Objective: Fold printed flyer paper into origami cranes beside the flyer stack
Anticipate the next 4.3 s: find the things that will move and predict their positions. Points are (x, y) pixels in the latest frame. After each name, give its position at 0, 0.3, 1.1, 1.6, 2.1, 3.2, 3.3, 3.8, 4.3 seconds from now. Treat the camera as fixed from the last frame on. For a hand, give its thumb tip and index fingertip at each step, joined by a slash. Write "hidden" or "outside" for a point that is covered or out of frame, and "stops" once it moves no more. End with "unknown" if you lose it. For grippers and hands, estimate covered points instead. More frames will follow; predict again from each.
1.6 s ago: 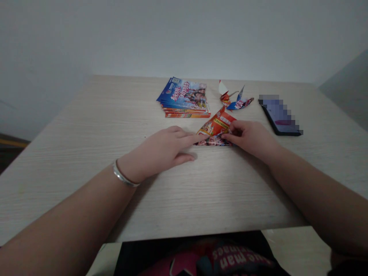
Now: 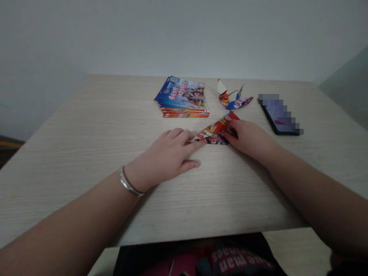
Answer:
colorful printed flyer sheet: (216, 132) (216, 131) (215, 130) (215, 129) (215, 129) (217, 127) (217, 127) (218, 128) (221, 125)
left hand: (200, 165)/(206, 144) (199, 163)/(204, 141) (200, 163)/(200, 141) (199, 162)/(197, 141) (199, 163)/(197, 139) (204, 157)/(203, 141) (207, 166)/(208, 142) stops
right hand: (223, 132)/(227, 135) (223, 133)/(228, 136) (222, 131)/(227, 134) (223, 131)/(227, 134) (223, 132)/(228, 135) (223, 131)/(228, 133) (223, 131)/(228, 134) (226, 131)/(228, 122) (220, 143)/(207, 142)

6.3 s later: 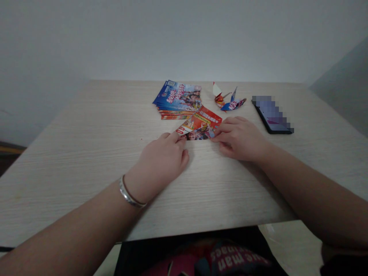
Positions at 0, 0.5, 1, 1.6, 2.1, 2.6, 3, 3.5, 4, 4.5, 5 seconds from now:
colorful printed flyer sheet: (200, 126) (199, 126) (201, 127) (201, 131) (200, 129) (197, 130) (202, 132) (207, 131) (207, 131) (201, 135) (198, 137)
left hand: (187, 150)/(184, 146) (185, 146)/(182, 147) (196, 145)/(193, 144) (191, 144)/(188, 149) (186, 140)/(185, 145) (194, 148)/(192, 149) (185, 145)/(185, 147) (178, 144)/(180, 146) (171, 135)/(172, 136) (188, 149)/(195, 139) (179, 144)/(190, 138)
right hand: (218, 143)/(211, 142) (214, 140)/(209, 135) (207, 140)/(204, 141) (216, 141)/(213, 141) (224, 131)/(221, 128) (201, 148)/(200, 148) (213, 141)/(210, 142) (220, 137)/(216, 138) (223, 135)/(219, 135) (214, 147)/(208, 138) (222, 141)/(214, 145)

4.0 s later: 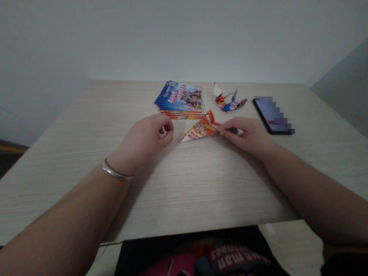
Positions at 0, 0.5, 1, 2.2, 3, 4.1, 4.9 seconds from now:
colorful printed flyer sheet: (205, 129) (200, 133) (197, 134) (199, 126) (205, 127) (203, 132) (203, 135)
left hand: (170, 132)/(171, 134) (187, 146)/(193, 137) (178, 141)/(189, 136) (190, 132)/(183, 115) (177, 138)/(179, 136) (193, 148)/(192, 141) (192, 148)/(192, 147)
right hand: (222, 133)/(217, 133) (212, 145)/(206, 136) (220, 139)/(213, 143) (207, 133)/(208, 114) (222, 136)/(219, 127) (217, 134)/(215, 127) (216, 155)/(206, 148)

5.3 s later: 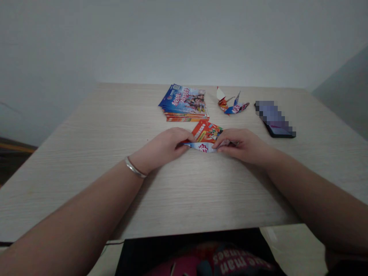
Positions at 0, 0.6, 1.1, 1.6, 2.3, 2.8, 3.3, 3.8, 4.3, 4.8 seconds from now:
colorful printed flyer sheet: (205, 137) (206, 139) (209, 142) (206, 138) (204, 137) (204, 143) (206, 140) (208, 156) (204, 155) (206, 145)
left hand: (189, 146)/(195, 145) (194, 145)/(198, 142) (201, 153)/(204, 151) (197, 150)/(202, 148) (189, 145)/(196, 144) (195, 148)/(195, 145) (200, 154)/(195, 130) (202, 166)/(206, 161) (191, 154)/(198, 161) (190, 153)/(198, 156)
right hand: (217, 150)/(214, 151) (215, 155)/(208, 158) (222, 151)/(218, 155) (207, 140)/(202, 138) (223, 150)/(218, 150) (221, 150)/(210, 140) (221, 145)/(217, 144) (223, 166)/(216, 167) (213, 168)/(205, 168) (221, 159)/(213, 161)

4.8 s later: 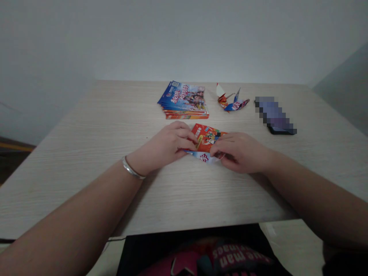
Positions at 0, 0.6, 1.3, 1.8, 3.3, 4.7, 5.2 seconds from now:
colorful printed flyer sheet: (206, 143) (205, 141) (204, 133) (207, 138) (201, 123) (199, 125) (202, 135)
left hand: (190, 151)/(199, 155) (198, 153)/(205, 150) (197, 141)/(198, 135) (201, 140)/(202, 138) (203, 147)/(201, 151) (200, 144)/(203, 143) (200, 154)/(207, 152)
right hand: (222, 157)/(214, 159) (213, 147)/(207, 146) (213, 136)/(209, 136) (216, 132)/(212, 134) (202, 135)/(206, 130) (205, 131)/(208, 132) (207, 133)/(209, 136)

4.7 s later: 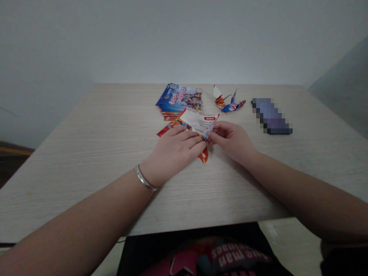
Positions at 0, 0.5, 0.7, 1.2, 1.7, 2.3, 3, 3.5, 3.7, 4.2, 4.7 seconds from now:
colorful printed flyer sheet: (198, 129) (201, 138) (201, 138) (201, 139) (197, 138) (201, 135) (198, 129) (202, 129) stops
left hand: (199, 146)/(202, 146) (200, 156)/(207, 154) (196, 151)/(197, 149) (197, 143)/(194, 145) (195, 142)/(199, 124) (195, 135)/(200, 134) (203, 142)/(205, 137) (196, 135)/(198, 135) (198, 139)/(198, 134) (198, 139)/(198, 138) (200, 141)/(192, 142)
right hand: (204, 135)/(207, 135) (206, 136)/(208, 139) (204, 142)/(206, 139) (203, 146)/(206, 143) (204, 143)/(203, 143) (205, 139)/(204, 136) (208, 138)/(205, 140) (212, 134)/(207, 130) (212, 136)/(206, 135) (207, 140)/(206, 134) (209, 137)/(207, 133)

